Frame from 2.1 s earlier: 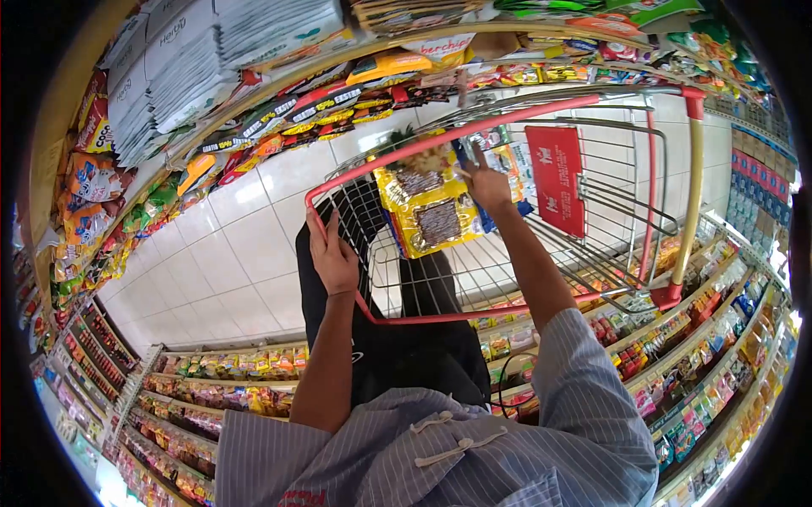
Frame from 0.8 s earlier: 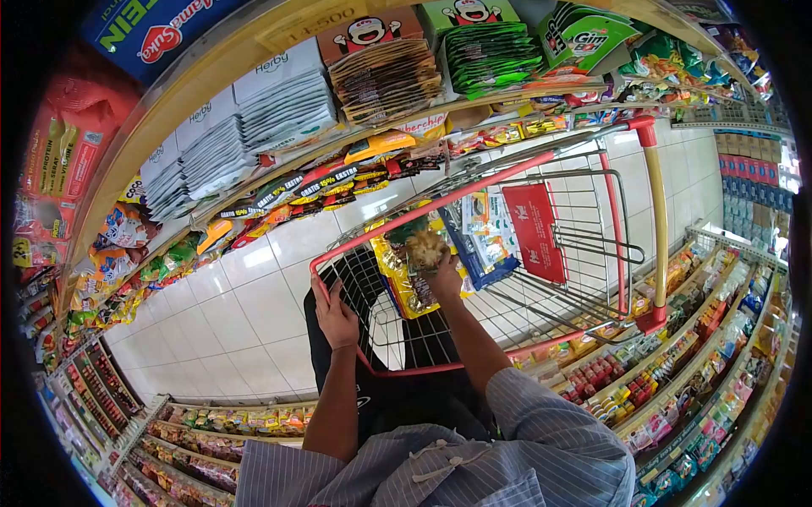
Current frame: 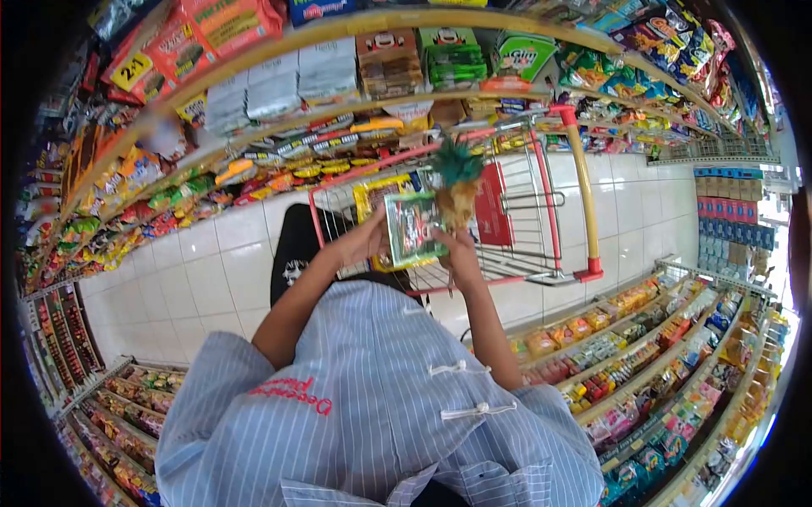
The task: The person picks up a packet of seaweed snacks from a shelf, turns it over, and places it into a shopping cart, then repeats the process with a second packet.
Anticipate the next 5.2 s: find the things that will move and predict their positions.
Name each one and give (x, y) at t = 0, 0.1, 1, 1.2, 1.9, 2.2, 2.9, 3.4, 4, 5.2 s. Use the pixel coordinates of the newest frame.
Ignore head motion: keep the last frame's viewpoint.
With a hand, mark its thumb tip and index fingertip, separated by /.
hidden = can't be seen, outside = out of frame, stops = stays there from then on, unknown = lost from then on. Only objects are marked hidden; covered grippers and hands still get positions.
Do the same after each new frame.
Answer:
teal and tan feather duster: (457, 181) (459, 179) (419, 194) (476, 158) (406, 193) (478, 144) (456, 154) (452, 173) (434, 185) (494, 201)
green Jumbo seaweed packet: (414, 228) (415, 227) (413, 161) (418, 175) (414, 170) (429, 190) (431, 198) (421, 186) hidden hidden
left hand: (382, 204)/(407, 216) (394, 197)/(413, 203) (360, 156)/(411, 155) (380, 168)/(419, 156) (363, 166)/(411, 162) (407, 178)/(435, 175) (415, 179)/(455, 181) (399, 180)/(433, 174) (439, 212)/(446, 202) (417, 194)/(430, 190)
right hand: (436, 233)/(439, 232) (437, 231)/(438, 230) (472, 232)/(468, 228) (491, 216)/(489, 217) (463, 223)/(465, 225) (470, 210)/(465, 215) (464, 231)/(459, 225) (490, 229)/(486, 231) (464, 245)/(487, 208) (518, 233)/(523, 237)

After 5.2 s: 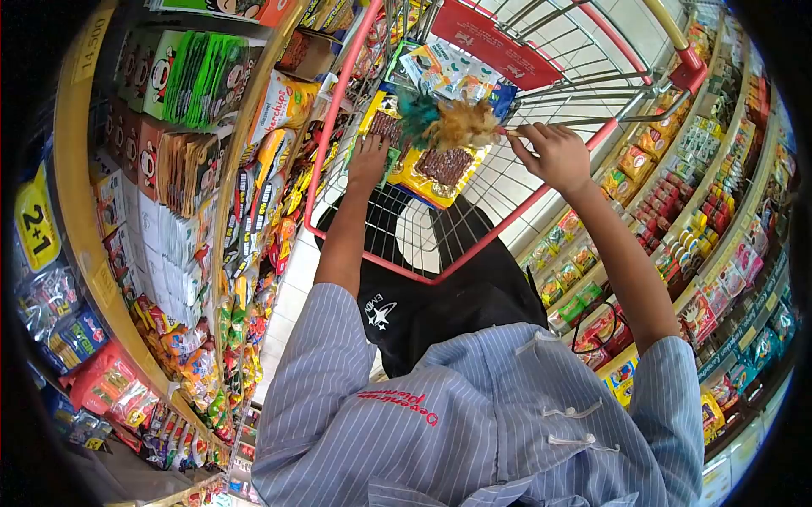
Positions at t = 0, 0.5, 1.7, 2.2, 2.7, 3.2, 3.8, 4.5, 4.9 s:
teal and tan feather duster: (447, 122) (453, 110) (472, 93) stops
green Jumbo seaweed packet: hidden (383, 158) (155, 89) (171, 65) (172, 67) (175, 62) (186, 60) (189, 61) hidden
left hand: (377, 156)/(385, 139) (367, 175)/(359, 163) (156, 100)/(139, 101) (177, 76)/(158, 65) (188, 76)/(165, 65) (180, 78)/(175, 70) (184, 77)/(182, 61) (187, 83)/(194, 64) (197, 83)/(195, 66)
right hand: (515, 138)/(527, 137) (521, 135)/(532, 130) (532, 127)/(539, 113) stops

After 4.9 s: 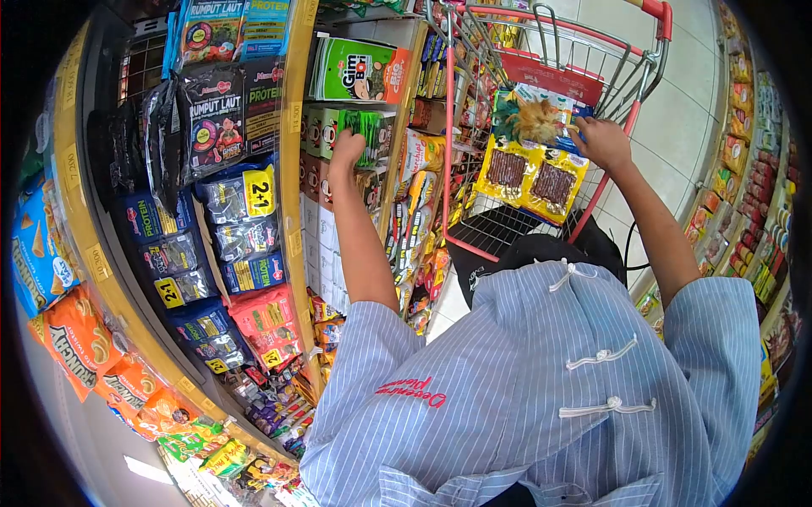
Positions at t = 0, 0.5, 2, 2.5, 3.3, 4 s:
teal and tan feather duster: (529, 120) (529, 120) (530, 120) (531, 120) (536, 168) (533, 164)
green Jumbo seaweed packet: hidden hidden hidden hidden (499, 108) (511, 138)
left hand: (357, 140)/(352, 130) (366, 138)/(354, 132) (374, 129)/(341, 127) (403, 141)/(383, 129) (519, 132)/(499, 114) (520, 147)/(488, 141)
right hand: (575, 131)/(582, 123) (574, 131)/(579, 119) (574, 132)/(579, 119) (573, 131)/(581, 121) (579, 146)/(591, 147) (577, 140)/(588, 143)

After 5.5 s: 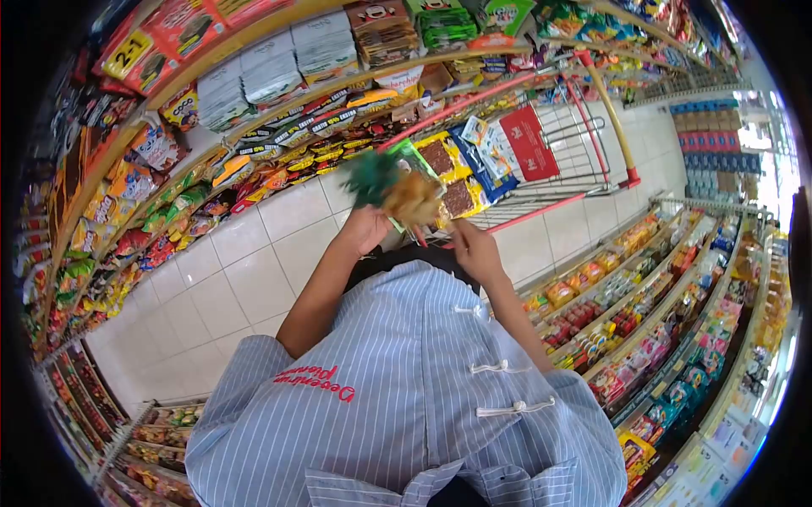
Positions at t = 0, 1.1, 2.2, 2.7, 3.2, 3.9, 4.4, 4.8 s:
teal and tan feather duster: (395, 189) (519, 154) (467, 139) (495, 104) (522, 95) (527, 143) stops
green Jumbo seaweed packet: (409, 171) (525, 207) (479, 174) (517, 162) (534, 166) (478, 11) (462, 7) (457, 7)
left hand: (393, 205)/(397, 179) (505, 222)/(503, 209) (460, 164)/(476, 144) (503, 147)/(505, 144) (523, 165)/(517, 157) (469, 10)/(459, 1) (454, 6)/outside (452, 10)/(446, 1)
right hand: (452, 228)/(457, 227) (544, 224)/(543, 218) (536, 160)/(529, 157) (533, 187)/(525, 157) (550, 159)/(547, 155) (557, 177)/(560, 179) stops

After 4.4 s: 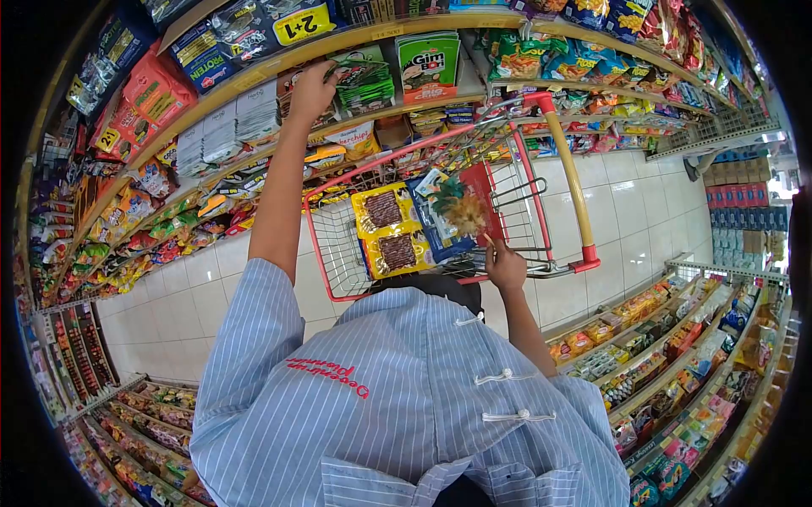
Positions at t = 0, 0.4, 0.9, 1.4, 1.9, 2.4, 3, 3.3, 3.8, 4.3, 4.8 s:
green Jumbo seaweed packet: (351, 68) (356, 68) (363, 70) (367, 68) (371, 71) hidden hidden hidden hidden hidden hidden
left hand: (338, 71)/(331, 62) (347, 73)/(347, 62) (355, 78)/(358, 67) (356, 80)/(358, 72) (367, 84)/(367, 75) (376, 90)/(368, 87) (374, 93)/(366, 84) (369, 86)/(364, 75) (363, 84)/(362, 78) (365, 85)/(360, 87) (370, 92)/(365, 90)

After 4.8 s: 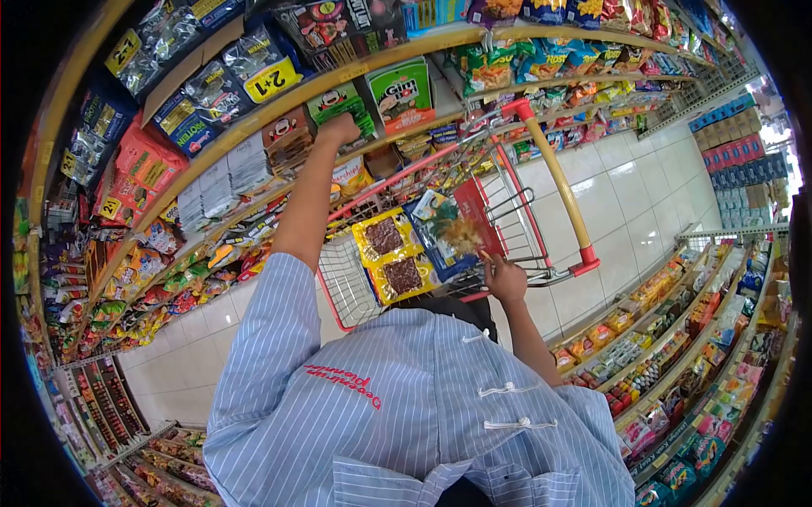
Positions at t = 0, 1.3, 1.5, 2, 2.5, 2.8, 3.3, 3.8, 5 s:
teal and tan feather duster: (454, 231) (457, 232) (456, 231) (456, 229) (455, 230) (455, 228) (456, 230) (460, 230) (478, 203)
left hand: (350, 130)/(345, 129) (352, 129)/(345, 121) (368, 128)/(345, 104) (372, 129)/(346, 106) (372, 133)/(346, 104) (374, 131)/(344, 98) (373, 132)/(345, 98) (362, 143)/(348, 101) (432, 230)/(440, 221)
right hand: (489, 261)/(495, 262) (488, 262)/(494, 261) (488, 262)/(493, 260) (488, 263)/(493, 261) (489, 262)/(494, 261) (490, 262)/(495, 261) (489, 261)/(495, 261) (491, 265)/(497, 262) (499, 244)/(503, 244)

